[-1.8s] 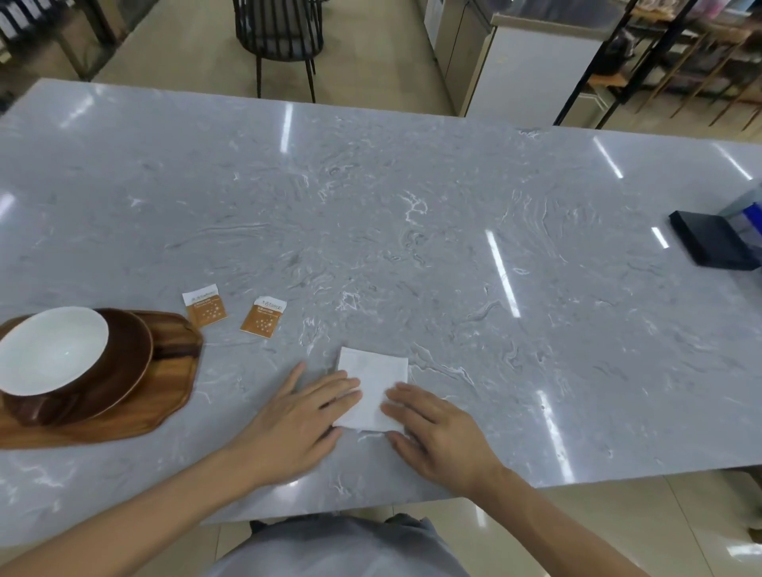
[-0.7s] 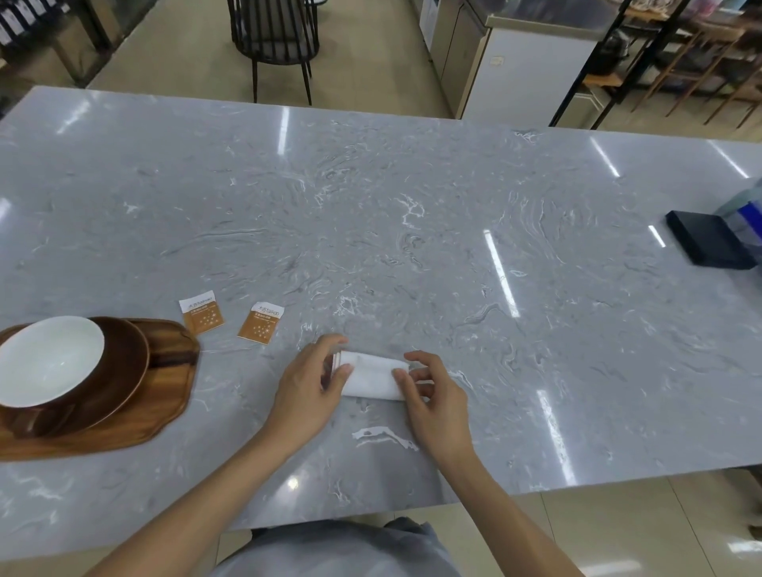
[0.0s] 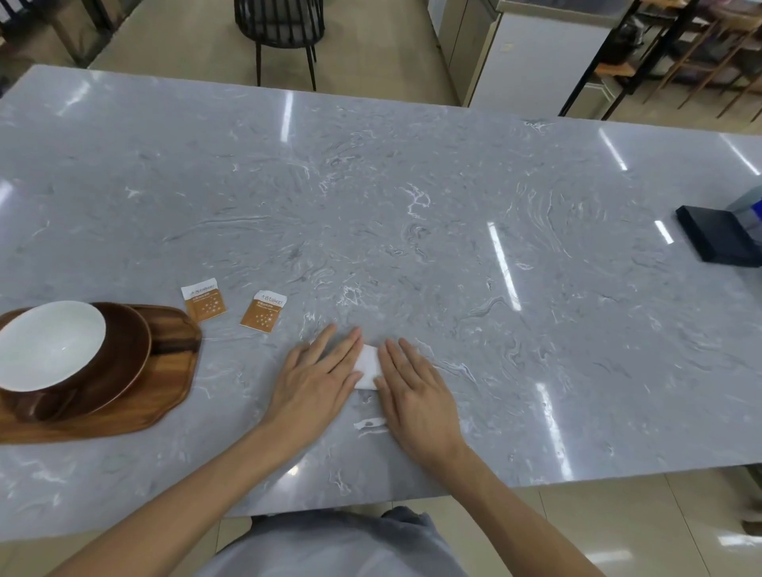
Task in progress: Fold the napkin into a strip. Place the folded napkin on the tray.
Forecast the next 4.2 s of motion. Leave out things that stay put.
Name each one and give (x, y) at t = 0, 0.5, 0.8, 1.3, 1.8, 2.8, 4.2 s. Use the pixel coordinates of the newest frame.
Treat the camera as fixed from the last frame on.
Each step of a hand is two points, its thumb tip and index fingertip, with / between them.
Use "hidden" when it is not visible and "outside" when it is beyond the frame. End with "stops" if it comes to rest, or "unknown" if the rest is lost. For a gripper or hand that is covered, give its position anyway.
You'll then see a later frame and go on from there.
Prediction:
white napkin: (368, 368) (365, 371) (365, 371) (373, 384) (370, 407) outside outside
left hand: (356, 369)/(356, 341) (353, 385)/(353, 349) (350, 380)/(347, 349) (349, 395)/(347, 365) (352, 409)/(353, 393) outside outside/(4, 336)
right hand: (384, 379)/(387, 349) (389, 387)/(390, 350) (386, 377)/(385, 346) (378, 397)/(392, 374) (369, 422)/(388, 419) outside outside

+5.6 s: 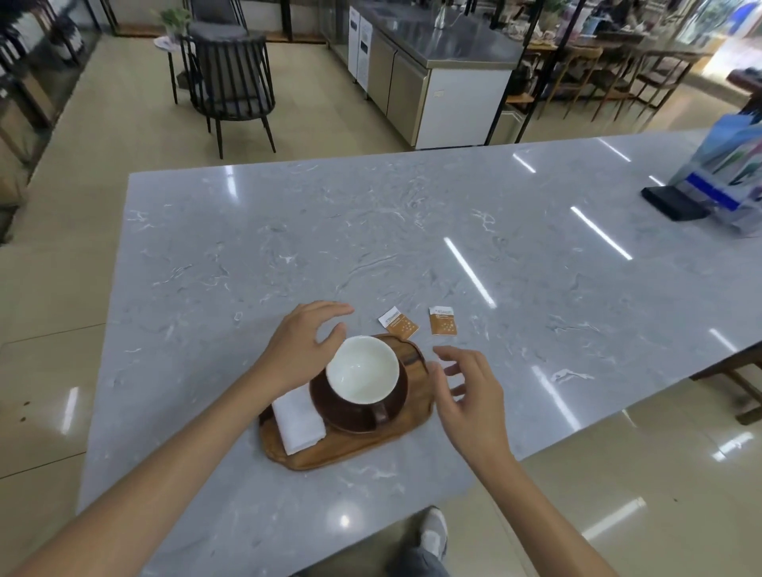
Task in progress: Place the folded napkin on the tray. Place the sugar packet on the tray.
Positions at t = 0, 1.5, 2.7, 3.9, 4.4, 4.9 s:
orange and white sugar packet: (443, 320) (461, 305) (370, 301) (445, 330) (429, 376) (414, 372)
orange and white sugar packet: (398, 322) hidden (400, 323) (463, 326) (436, 372) (418, 370)
left hand: (342, 325)/(352, 306) (464, 294)/(456, 295) (378, 299)/(371, 290) (461, 339)/(456, 320) (433, 395)/(421, 391) (422, 401)/(419, 385)
right hand: (435, 365)/(433, 351) (469, 297)/(467, 287) (404, 328)/(400, 303) (467, 319)/(458, 307) (441, 366)/(435, 358) (415, 364)/(414, 353)

